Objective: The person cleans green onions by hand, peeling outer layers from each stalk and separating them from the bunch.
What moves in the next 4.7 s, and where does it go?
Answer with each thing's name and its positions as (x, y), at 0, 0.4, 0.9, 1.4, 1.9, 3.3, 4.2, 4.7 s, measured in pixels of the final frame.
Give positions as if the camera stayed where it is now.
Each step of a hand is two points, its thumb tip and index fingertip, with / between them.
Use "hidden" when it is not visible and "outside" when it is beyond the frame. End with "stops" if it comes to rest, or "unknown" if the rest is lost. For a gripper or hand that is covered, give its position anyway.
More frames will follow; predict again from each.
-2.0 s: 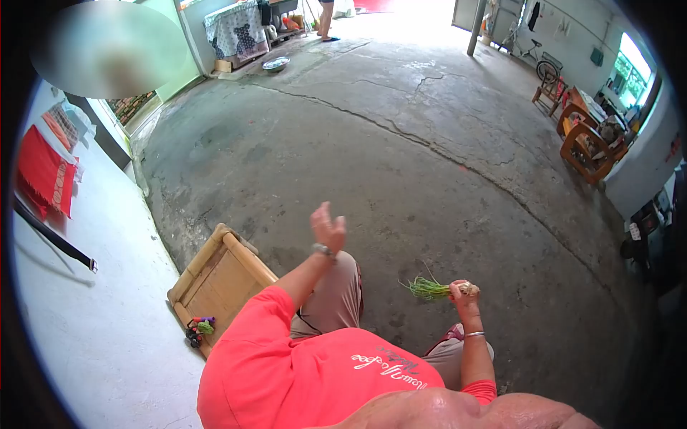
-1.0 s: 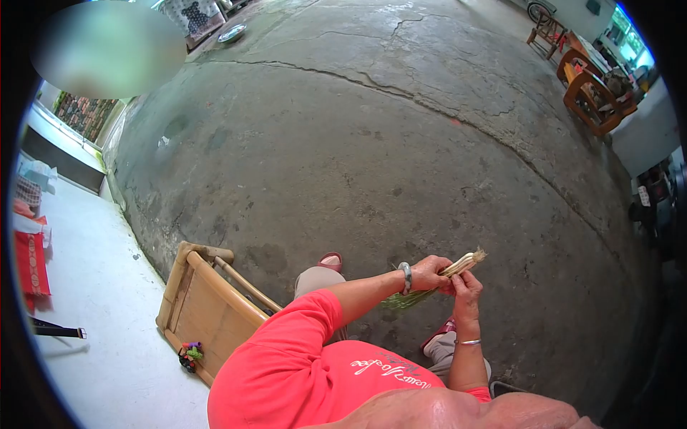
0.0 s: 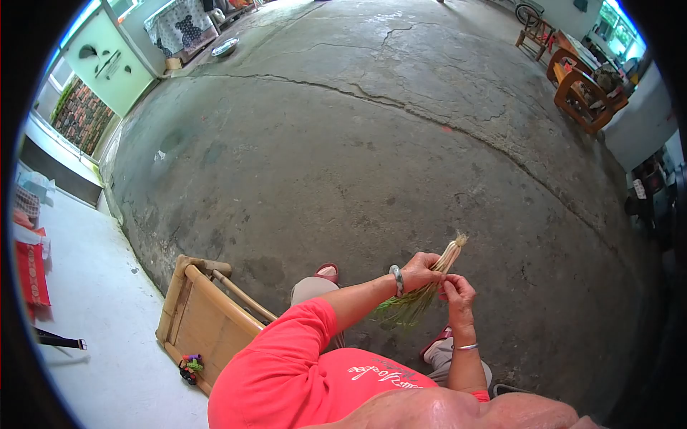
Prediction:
bunch of green onions: (433, 279) (431, 278) (425, 264) (412, 253) (422, 270) (422, 280) (422, 272) (424, 280)
single slender green onion: (443, 279) (445, 281) (446, 278) (460, 281) (471, 274) (463, 274) (443, 265) (451, 277)
left hand: (443, 277)/(445, 272) (442, 280)/(443, 275) (440, 264)/(441, 262) (431, 246)/(428, 239) (439, 268)/(441, 268) (438, 284)/(439, 281) (436, 267)/(438, 267) (440, 282)/(441, 283)
right hand: (447, 281)/(444, 278) (442, 284)/(440, 284) (444, 283)/(440, 283) (461, 277)/(455, 278) (477, 267)/(472, 271) (487, 272)/(482, 272) (451, 276)/(448, 274) (460, 274)/(452, 274)

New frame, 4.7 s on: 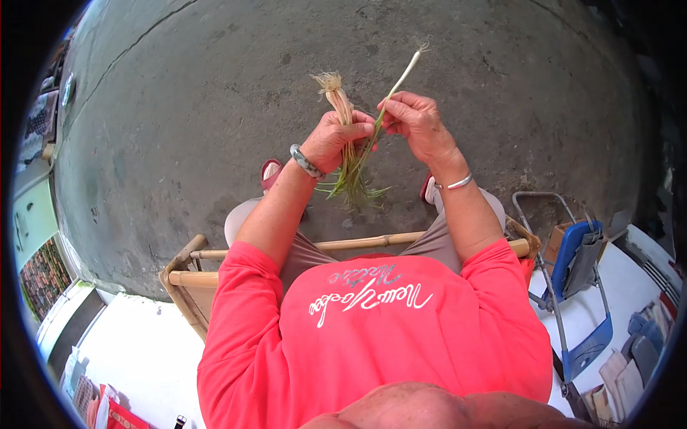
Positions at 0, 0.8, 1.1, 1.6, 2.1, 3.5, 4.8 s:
bunch of green onions: (348, 134) (348, 142) (350, 143) (350, 136) (344, 140) (340, 124) (336, 125)
single slender green onion: (382, 112) (394, 101) (398, 99) (400, 100) (414, 98) (377, 127) (372, 123)
left hand: (369, 125)/(373, 124) (374, 140)/(373, 137) (374, 141)/(372, 138) (368, 138)/(362, 142) (360, 142)/(355, 145) (366, 112)/(362, 125) (360, 117)/(360, 124)
right hand: (391, 102)/(380, 107) (404, 93)/(395, 97) (405, 95)/(397, 96) (405, 95)/(398, 99) (422, 87)/(415, 91) (373, 122)/(373, 129) (370, 124)/(371, 133)

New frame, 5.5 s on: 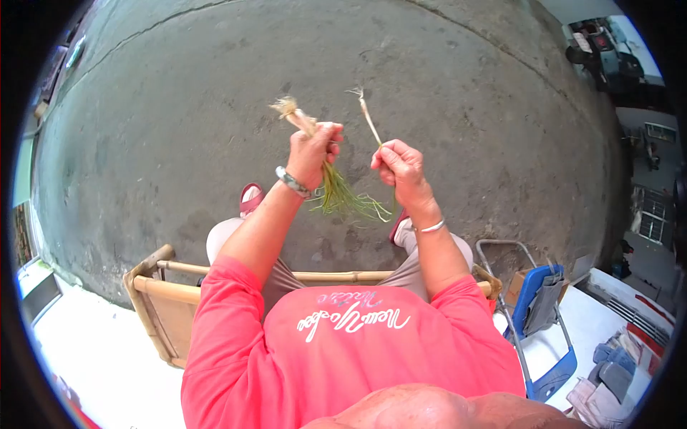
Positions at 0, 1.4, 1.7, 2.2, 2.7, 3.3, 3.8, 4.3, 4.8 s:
bunch of green onions: (319, 150) (333, 159) (337, 161) (342, 167) (336, 164) (339, 168) (327, 154) (337, 165) (325, 159)
single slender green onion: (383, 150) (374, 172) (372, 170) (380, 174) (379, 175) (380, 173) (386, 161) (380, 172) (375, 173)
left hand: (333, 127)/(338, 130) (352, 146)/(357, 150) (358, 154)/(361, 155) (359, 168)/(357, 165) (352, 164)/(349, 161) (356, 170)/(360, 166) (344, 142)/(351, 133) (361, 165)/(357, 164) (345, 149)/(350, 145)
right hand: (383, 147)/(379, 157) (367, 165)/(367, 174) (365, 164)/(366, 172) (366, 172)/(367, 173) (369, 171)/(372, 174) (369, 171)/(371, 173) (380, 158)/(380, 171) (368, 169)/(368, 176) (366, 167)/(369, 179)

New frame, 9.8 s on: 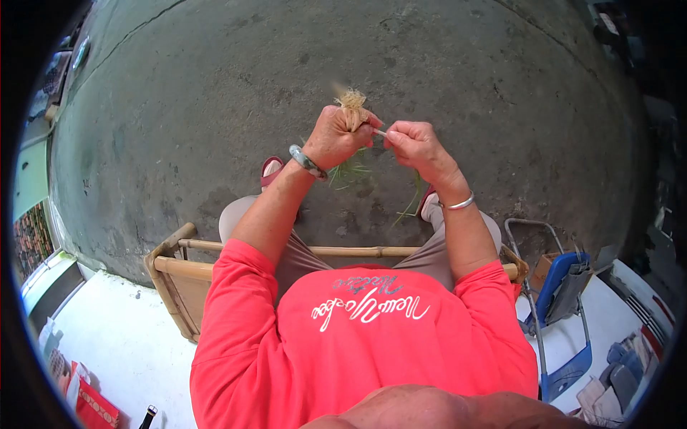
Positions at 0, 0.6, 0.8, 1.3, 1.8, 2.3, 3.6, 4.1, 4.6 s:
bunch of green onions: (348, 135) (343, 135) (345, 133) (342, 129) (346, 130) (351, 144) (354, 142) (363, 140) (350, 137)
single slender green onion: (400, 143) (399, 142) (398, 143) (401, 137) (400, 140) (402, 149) (410, 147) (398, 160) (433, 141)
green onion with thick white bulb: hidden hidden hidden hidden hidden hidden hidden (373, 142) (401, 138)
left hand: (370, 129)/(378, 126) (363, 125)/(371, 124) (367, 129)/(371, 131) (359, 125)/(362, 128) (367, 129)/(372, 127) (371, 146)/(371, 154) (371, 116)/(379, 116) (370, 113)/(390, 117) (361, 129)/(365, 117)
right hand: (388, 137)/(388, 149) (388, 136)/(392, 140) (387, 139)/(392, 141) (392, 132)/(396, 134) (389, 134)/(391, 135) (389, 143)/(393, 142) (405, 113)/(400, 117) (377, 133)/(372, 136) (424, 104)/(419, 110)

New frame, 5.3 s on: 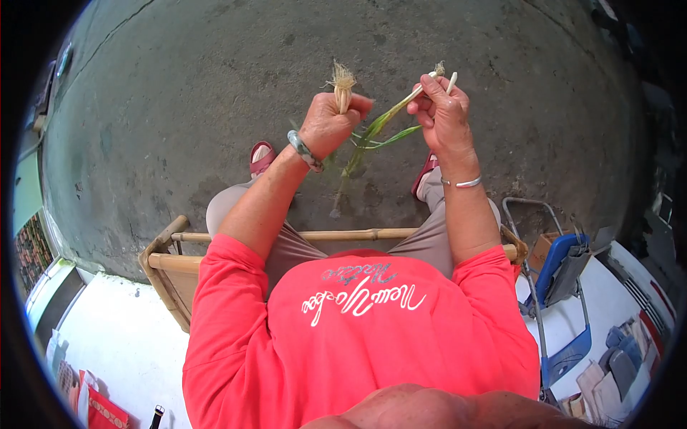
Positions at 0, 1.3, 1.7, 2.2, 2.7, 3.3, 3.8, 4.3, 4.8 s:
bunch of green onions: (339, 120) (342, 127) (342, 127) (339, 127) (336, 128) (328, 124) (339, 124) (340, 131) (346, 136)
single slender green onion: (433, 119) (407, 133) (410, 131) (414, 130) (445, 115) (432, 118) (413, 132) (450, 113) (414, 123)
green onion with thick white bulb: (390, 114) (372, 109) (371, 110) (368, 114) (368, 117) (357, 108) (369, 109) (372, 119) (383, 117)
left hand: (364, 119)/(368, 110) (368, 122)/(375, 103) (368, 123)/(377, 104) (366, 121)/(376, 105) (362, 128)/(376, 111) (356, 119)/(366, 99) (365, 119)/(373, 101) (364, 131)/(375, 114) (378, 139)/(383, 123)
right hand: (428, 76)/(429, 88) (373, 116)/(378, 123) (377, 113)/(377, 121) (390, 106)/(386, 116) (439, 80)/(438, 92) (413, 84)/(416, 93) (390, 99)/(382, 103) (436, 81)/(434, 84) (398, 87)/(394, 99)

